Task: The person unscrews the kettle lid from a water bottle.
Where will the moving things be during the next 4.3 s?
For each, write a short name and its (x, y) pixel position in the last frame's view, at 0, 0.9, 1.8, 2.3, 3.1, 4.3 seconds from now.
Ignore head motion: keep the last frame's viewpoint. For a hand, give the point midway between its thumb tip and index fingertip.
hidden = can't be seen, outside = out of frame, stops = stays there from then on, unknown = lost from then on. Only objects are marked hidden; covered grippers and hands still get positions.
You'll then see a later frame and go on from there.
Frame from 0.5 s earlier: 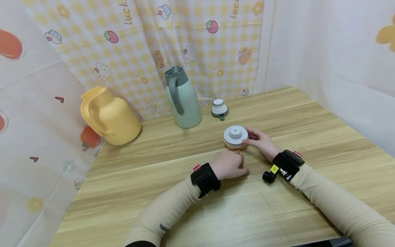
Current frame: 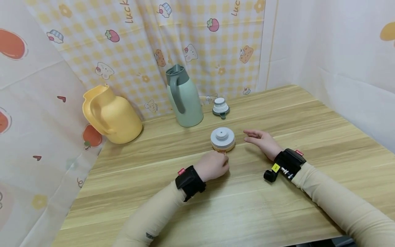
white and yellow kettle lid: (223, 139) (158, 150) (157, 124) (157, 122) (157, 122) (152, 123)
left hand: (224, 167) (164, 172) (164, 140) (164, 136) (163, 138) (180, 149)
right hand: (243, 135) (243, 136) (242, 137) (243, 136) (243, 135) (233, 135)

